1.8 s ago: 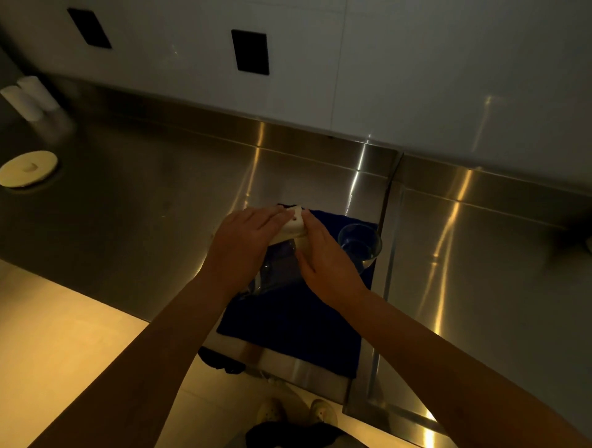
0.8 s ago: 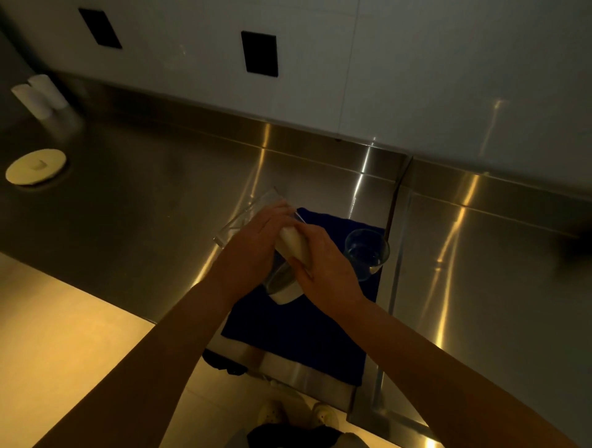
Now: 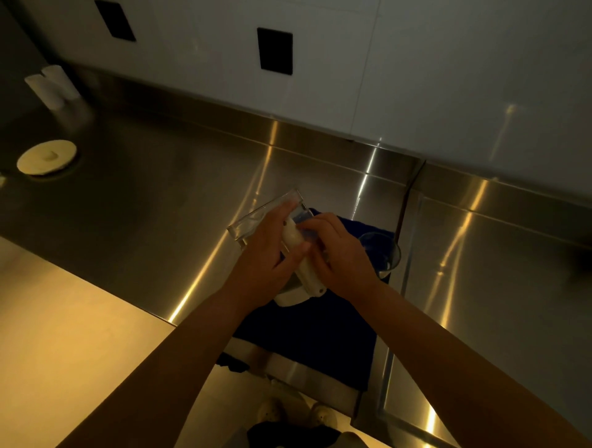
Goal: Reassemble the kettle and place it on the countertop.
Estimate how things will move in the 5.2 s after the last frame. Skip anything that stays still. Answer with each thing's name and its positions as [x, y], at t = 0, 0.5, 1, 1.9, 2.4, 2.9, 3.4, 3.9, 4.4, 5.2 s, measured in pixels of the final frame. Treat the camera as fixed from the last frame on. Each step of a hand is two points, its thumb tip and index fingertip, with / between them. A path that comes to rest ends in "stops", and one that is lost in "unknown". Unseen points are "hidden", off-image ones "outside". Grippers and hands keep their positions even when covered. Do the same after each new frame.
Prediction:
glass kettle with cream handle: [282, 248] [296, 261] [290, 245] [296, 240] [291, 239] [287, 239] [148, 239] [9, 216] outside outside
small clear glass cup: [379, 254] [379, 254] [379, 254] [368, 261] [369, 259] [338, 247] [197, 224] [60, 200] [63, 158] [1, 147]
left hand: [312, 240]/[300, 196] [304, 272]/[307, 243] [267, 265]/[266, 226] [272, 302]/[279, 248] unknown
right hand: [303, 238]/[298, 223] [302, 228]/[291, 214] [285, 238]/[277, 228] [344, 247]/[351, 222] [351, 262]/[365, 224] [324, 256]/[334, 211] [188, 236]/[200, 189] [56, 213]/[68, 169] [59, 168]/[67, 136] outside

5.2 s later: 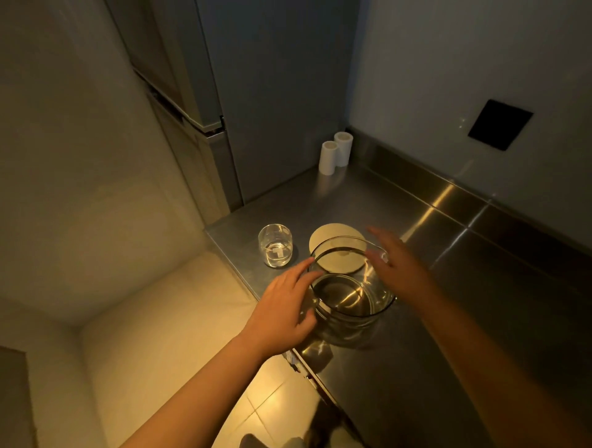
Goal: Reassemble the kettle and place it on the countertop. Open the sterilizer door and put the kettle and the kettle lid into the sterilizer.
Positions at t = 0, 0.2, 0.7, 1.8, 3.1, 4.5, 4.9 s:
lower sterilizer door: [190, 171] [190, 171] [190, 171] [178, 168] [142, 175] [96, 194] [79, 215]
left hand: [318, 307]/[323, 269] [316, 306]/[322, 271] [217, 226]/[226, 189] [157, 121]/[165, 100] [106, 139]/[116, 115] [50, 143]/[67, 139] [25, 167]/[47, 155]
right hand: [366, 248]/[366, 221] [335, 254]/[335, 228] [252, 199]/[263, 182] [162, 130]/[173, 110] [134, 142]/[142, 121] [86, 157]/[94, 136] [61, 161]/[77, 144]

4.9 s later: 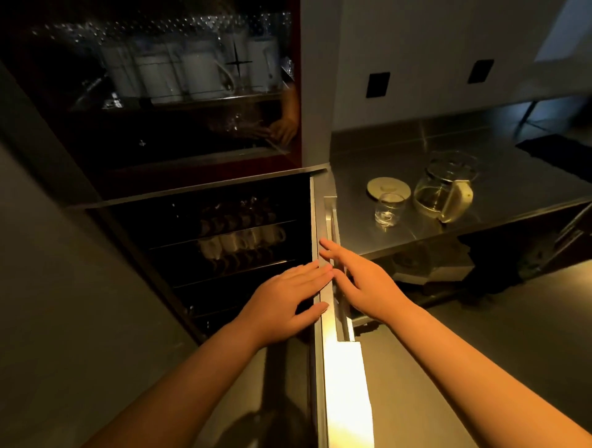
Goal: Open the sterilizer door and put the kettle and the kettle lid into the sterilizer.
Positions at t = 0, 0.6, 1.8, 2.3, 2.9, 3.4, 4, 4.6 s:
round cream kettle lid: [388, 189] [388, 189] [388, 189] [388, 189] [387, 189] [387, 192] [387, 171] [394, 166]
lower sterilizer door: [333, 328] [369, 346] [364, 311] stops
left hand: [330, 300]/[333, 264] [350, 281]/[365, 253] [404, 188]/[414, 169] [414, 181]/[418, 169] [394, 191]/[397, 183] [388, 197]/[398, 186] [387, 182]/[398, 166] [394, 174]/[410, 154]
right hand: [325, 269]/[317, 241] [362, 265]/[360, 230] [394, 209]/[416, 187] [436, 183]/[456, 160] [436, 190]/[450, 166] [438, 196]/[451, 170] [447, 204]/[453, 167] [449, 208]/[454, 173]

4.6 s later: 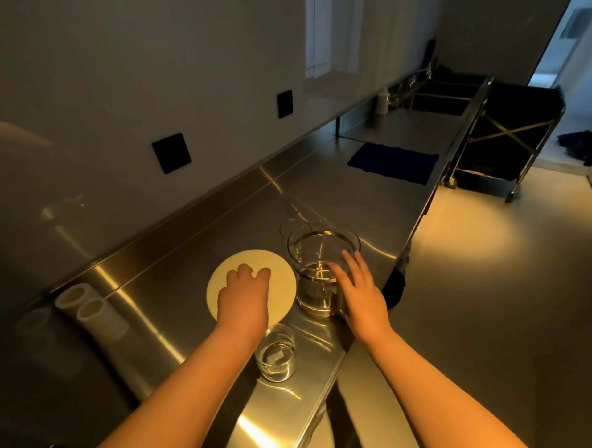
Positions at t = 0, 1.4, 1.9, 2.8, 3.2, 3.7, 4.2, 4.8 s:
glass kettle with cream handle: [322, 270] [343, 267] [384, 282] outside outside hidden hidden outside
round cream kettle lid: [251, 289] [269, 286] [269, 322] outside hidden hidden hidden hidden
left hand: [257, 307]/[265, 264] [272, 299]/[283, 256] [274, 359]/[293, 282] outside unknown
right hand: [350, 312]/[333, 263] [350, 292]/[353, 258] [423, 330]/[423, 291] unknown

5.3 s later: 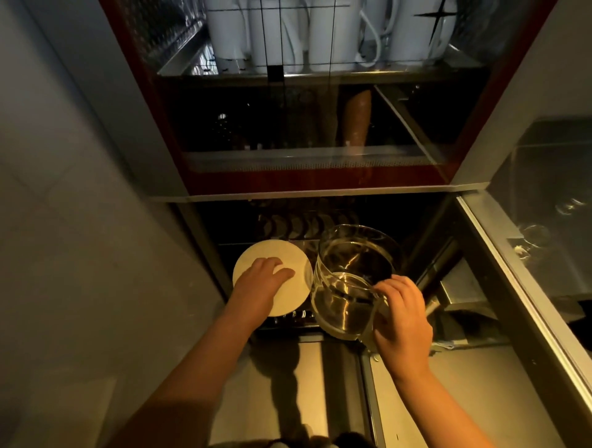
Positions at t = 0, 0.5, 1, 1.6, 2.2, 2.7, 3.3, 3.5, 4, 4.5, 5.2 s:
round cream kettle lid: [273, 277] [284, 264] [289, 253] [291, 246] [290, 241] [290, 240] [288, 238] [288, 237] [291, 225] stops
left hand: [269, 290]/[291, 263] [278, 275]/[301, 251] [284, 267]/[303, 242] [286, 258]/[298, 236] [297, 248]/[297, 237] [305, 266]/[299, 243] [291, 278]/[297, 259] [291, 277]/[295, 260] [295, 270]/[294, 245] [299, 273]/[293, 241] [292, 272]/[296, 241]
right hand: [361, 311]/[373, 283] [367, 310]/[375, 280] [369, 307]/[376, 273] [376, 306]/[380, 275] [378, 306]/[381, 274] [375, 305]/[380, 274] [369, 309]/[372, 277] [369, 309]/[373, 275] [368, 306]/[374, 272] [368, 308]/[374, 276] [372, 310]/[378, 276]

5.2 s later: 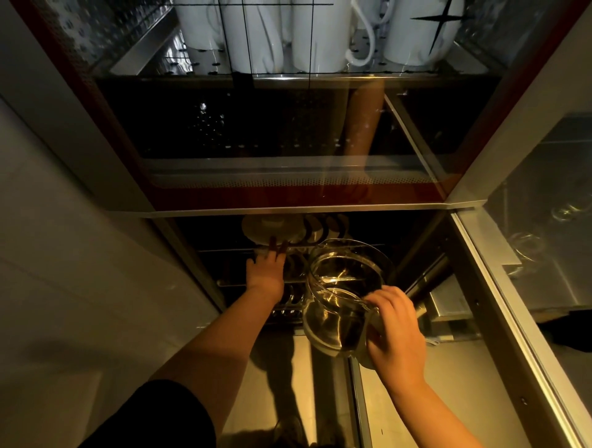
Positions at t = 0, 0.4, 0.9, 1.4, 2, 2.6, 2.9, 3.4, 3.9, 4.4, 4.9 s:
glass kettle with cream handle: [343, 298] [340, 298] [336, 296] [334, 297] [312, 310] [287, 322] [285, 317] [285, 326] [297, 315] [307, 289] [302, 284]
round cream kettle lid: [274, 226] [268, 225] [260, 227] stops
left hand: [276, 280]/[281, 246] [268, 279]/[265, 250] [315, 308]/[322, 271] [343, 313]/[342, 299] [330, 295]/[327, 289] [318, 293]/[326, 284] [325, 282]/[347, 256] [335, 275]/[350, 255] [334, 274]/[352, 246] [310, 316]/[323, 279] [309, 322]/[325, 295]
right hand: [355, 329]/[363, 295] [353, 329]/[359, 296] [347, 329]/[355, 295] [353, 322]/[357, 285] [338, 360]/[335, 336] [341, 365]/[329, 357] [339, 359]/[326, 354] [330, 358]/[327, 356] [340, 357]/[324, 344] [332, 329]/[335, 310] [327, 316]/[341, 307]

